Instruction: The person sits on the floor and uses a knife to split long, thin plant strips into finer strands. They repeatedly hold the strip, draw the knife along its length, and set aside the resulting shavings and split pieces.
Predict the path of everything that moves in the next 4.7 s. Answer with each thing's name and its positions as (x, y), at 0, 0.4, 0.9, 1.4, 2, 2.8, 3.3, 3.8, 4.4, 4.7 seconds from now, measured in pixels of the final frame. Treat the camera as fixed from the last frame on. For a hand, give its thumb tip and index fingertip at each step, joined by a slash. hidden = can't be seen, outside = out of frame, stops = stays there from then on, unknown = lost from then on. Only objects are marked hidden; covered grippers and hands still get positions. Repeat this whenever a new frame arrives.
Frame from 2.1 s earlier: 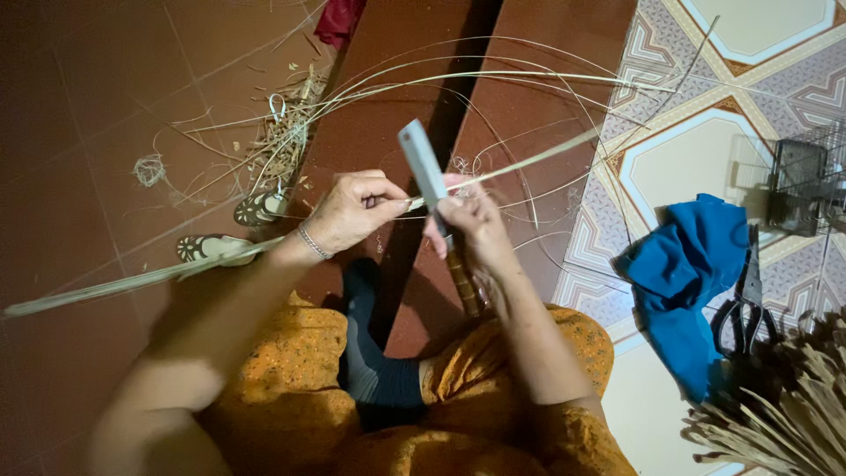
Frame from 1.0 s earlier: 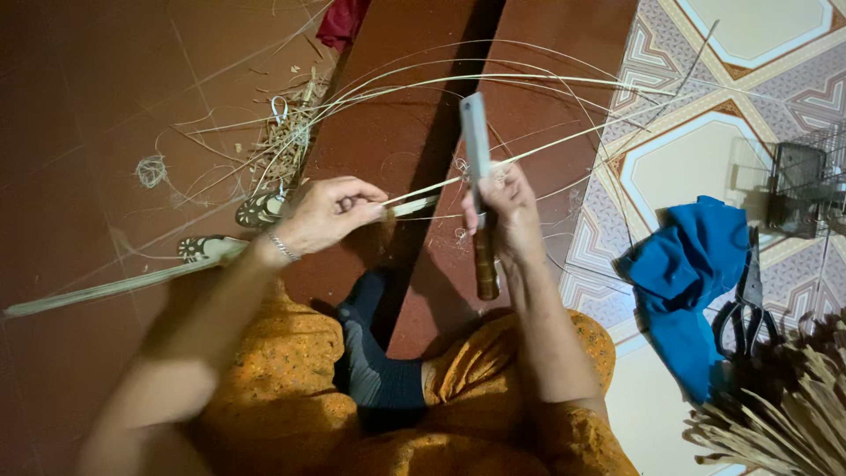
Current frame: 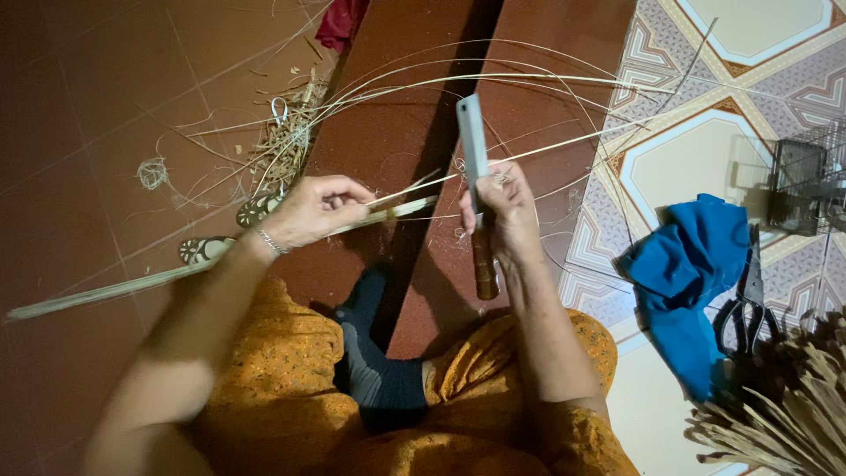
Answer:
knife with wooden handle: (477, 196) (450, 211) (506, 187) (637, 175) (620, 172) (479, 215) (549, 194) (556, 179) (444, 215) (461, 204)
long pale plant strip: (430, 184) (412, 197) (422, 178) (413, 142) (455, 180) (321, 115) hidden hidden (443, 178) (492, 160)
left hand: (362, 214)/(368, 206) (382, 206)/(389, 205) (356, 162)/(361, 168) (241, 150)/(247, 150) (370, 199)/(368, 173) (272, 73)/(298, 68) unknown
right hand: (479, 174)/(482, 172) (451, 194)/(453, 185) (506, 168)/(511, 168) (658, 160)/(658, 165) (638, 159)/(638, 162) (482, 198)/(472, 193) (554, 174)/(550, 154) (560, 166)/(553, 140) (444, 201)/(437, 180) (462, 187)/(458, 173)

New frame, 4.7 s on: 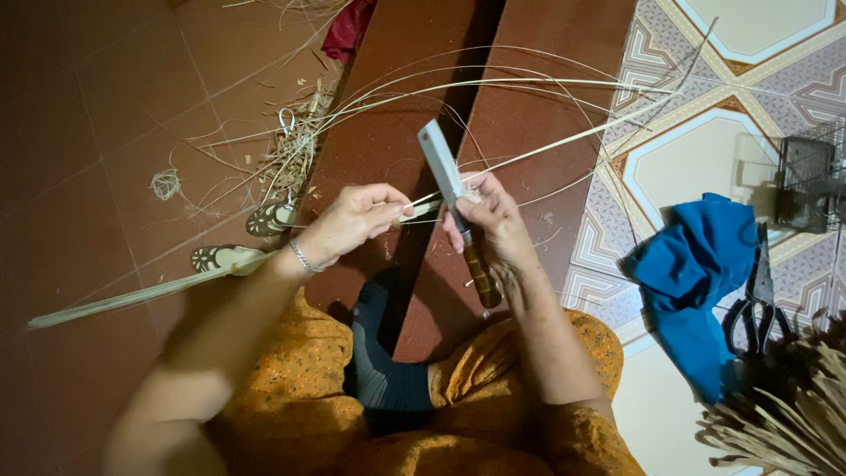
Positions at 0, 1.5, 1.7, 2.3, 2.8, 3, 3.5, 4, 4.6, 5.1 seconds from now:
knife with wooden handle: (459, 214) (451, 208) (465, 202) (510, 186) (540, 180) (517, 182) (466, 202) (518, 185) (513, 184) (535, 184)
long pale plant strip: (489, 169) (520, 155) (521, 152) (531, 153) (529, 161) (507, 164) (473, 175) (477, 171) (455, 174) (436, 179)
left hand: (401, 209)/(411, 213) (404, 213)/(407, 215) (397, 215)/(400, 215) (360, 218)/(361, 219) (326, 223)/(325, 227) (349, 223)/(354, 214) (399, 208)/(401, 208) (362, 207)/(360, 208) (375, 207)/(376, 206) (350, 204)/(351, 205)
right hand: (459, 198)/(455, 184) (453, 197)/(450, 186) (469, 189)/(467, 178) (514, 171)/(515, 165) (547, 165)/(551, 158) (519, 170)/(525, 164) (470, 189)/(469, 180) (522, 172)/(525, 164) (520, 171)/(526, 164) (539, 171)/(546, 162)

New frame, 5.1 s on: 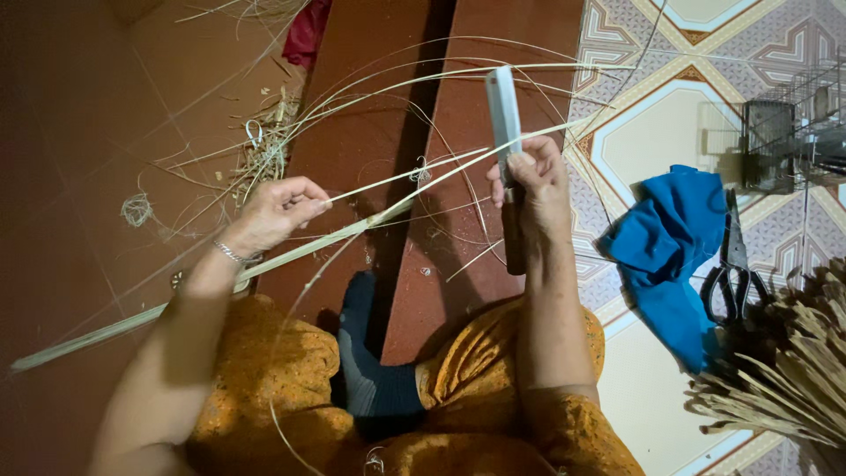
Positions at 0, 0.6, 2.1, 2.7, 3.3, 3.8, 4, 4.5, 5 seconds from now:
knife with wooden handle: (509, 169) (569, 168) (642, 190) (659, 181) (654, 179) (653, 179) (650, 177) (641, 179) (578, 176)
long pale plant strip: (410, 173) (386, 175) hidden hidden hidden hidden hidden hidden hidden
thin curved plant strand: (423, 112) (423, 112) (423, 112) (423, 112) (423, 112) (399, 129) (402, 128) (409, 152) (405, 137)
left hand: (326, 206)/(327, 207) (299, 206)/(299, 209) unknown
right hand: (512, 156)/(518, 146) (579, 148)/(583, 141) (671, 174)/(669, 162) (690, 166)/(683, 155) (683, 159)/(672, 163) (685, 155)/(677, 167) (683, 156)/(675, 168) (667, 163)/(659, 171) (591, 150)/(587, 157)

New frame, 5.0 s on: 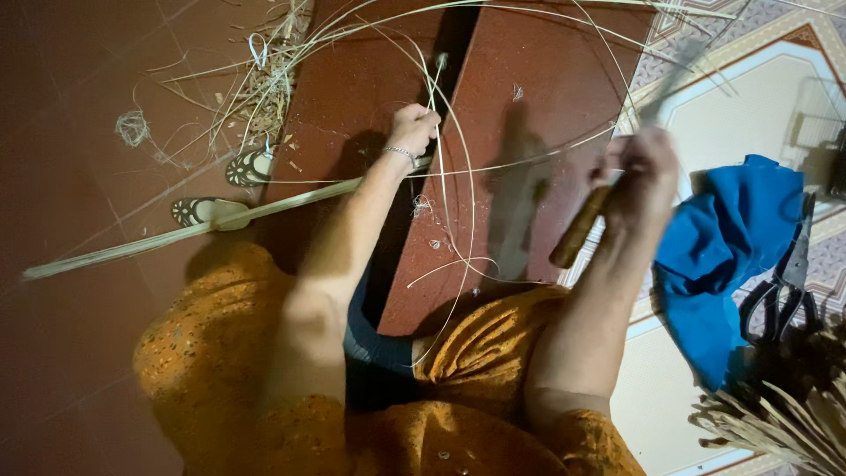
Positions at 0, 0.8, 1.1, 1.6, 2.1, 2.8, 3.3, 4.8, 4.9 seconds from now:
knife with wooden handle: (624, 159) (537, 175) (511, 162) (536, 172) (537, 173) (517, 183) (505, 254) (633, 198) (638, 198)
long pale plant strip: hidden hidden hidden hidden hidden hidden (488, 127) (437, 18) (453, 14)
thin curved plant strand: (431, 86) (451, 62) (502, 61) (517, 65) (524, 71) (420, 212) (477, 186) (521, 40) (545, 38)
left hand: (436, 119)/(437, 122) (447, 115)/(458, 100) (477, 131)/(492, 117) (346, 24)/(360, 22) (328, 77)/(317, 96) (456, 180)/(453, 181) (486, 157)/(482, 152) outside outside
right hand: (646, 131)/(639, 138) (519, 149)/(526, 147) (496, 142)/(497, 135) (520, 158)/(527, 146) (521, 162)/(532, 149) (498, 164)/(509, 137) (475, 243)/(493, 226) (647, 166)/(643, 167) (650, 166)/(646, 165)

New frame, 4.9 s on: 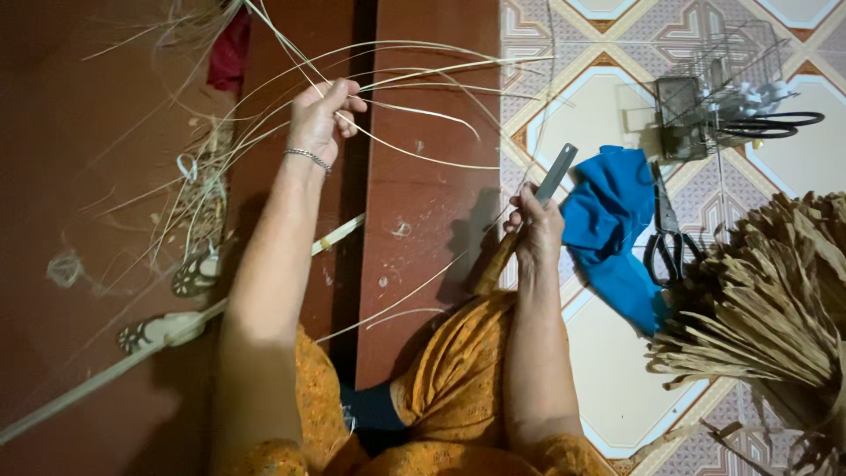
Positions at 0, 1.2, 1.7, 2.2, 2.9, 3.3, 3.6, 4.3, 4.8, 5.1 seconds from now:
knife with wooden handle: (529, 216) (447, 242) (506, 233) (518, 227) (524, 232) (525, 228) (531, 227) (539, 221) (537, 228) (527, 221)
long pale plant strip: (333, 108) (350, 165) (372, 170) (392, 177) (188, 126) hidden hidden hidden hidden hidden
long thin plant strip: (496, 223) (496, 223) (496, 223) (496, 223) (496, 223) (496, 223) (496, 223) (496, 223) (517, 142) (414, 164)
thin curved plant strand: (412, 111) hidden (399, 136) stops
left hand: (343, 79)/(353, 88) (374, 163)/(386, 170) (284, 153)/(288, 156) (240, 155)/(246, 153) (32, 112)/(20, 103) (382, 55)/(395, 54) (502, 100)/(530, 79) (470, 109)/(483, 84) (497, 178)/(497, 175) (440, 155)/(443, 160)
right hand: (527, 189)/(527, 188) (448, 221)/(436, 193) (517, 209)/(516, 198) (530, 208)/(532, 202) (543, 209)/(538, 206) (541, 205)/(534, 203) (549, 206)/(543, 202) (558, 200)/(552, 198) (564, 209)/(558, 203) (541, 200)/(534, 187)

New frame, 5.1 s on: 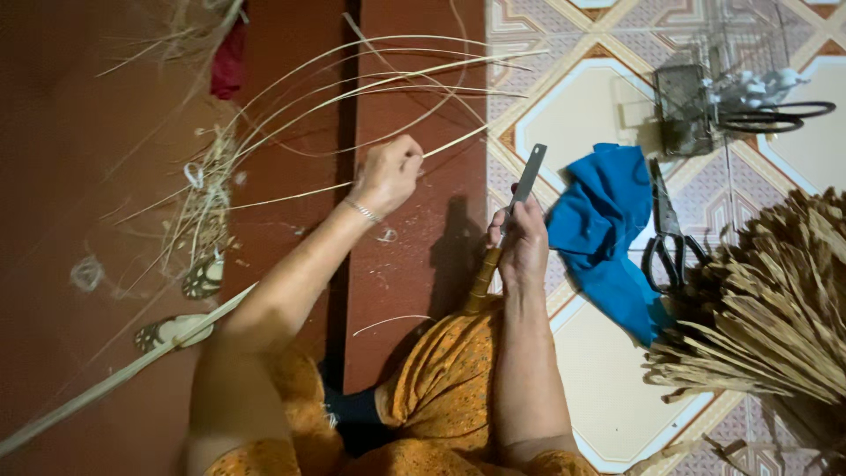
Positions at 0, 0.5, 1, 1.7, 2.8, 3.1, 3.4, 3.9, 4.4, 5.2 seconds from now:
knife with wooden handle: (508, 227) (359, 252) (362, 243) (368, 237) (395, 225) (364, 243) (384, 234) (441, 211) (352, 260) (395, 232)
long thin plant strip: (370, 178) (406, 183) (396, 196) (378, 203) (342, 215) (322, 238) (289, 246) (250, 253) (310, 238) (295, 248)
left hand: (415, 162)/(418, 167) (319, 236)/(320, 234) (279, 259)/(282, 259) (241, 279)/(244, 272) (243, 274)/(245, 272) (289, 261)/(293, 259) (271, 264)/(273, 263) (233, 267)/(237, 267) (279, 254)/(281, 252) (269, 266)/(270, 264)
right hand: (520, 205)/(514, 191) (354, 243)/(350, 220) (356, 230)/(355, 219) (363, 222)/(367, 216) (395, 209)/(401, 201) (361, 225)/(368, 218) (380, 216)/(387, 208) (441, 190)/(451, 182) (341, 248)/(337, 224) (390, 216)/(397, 203)

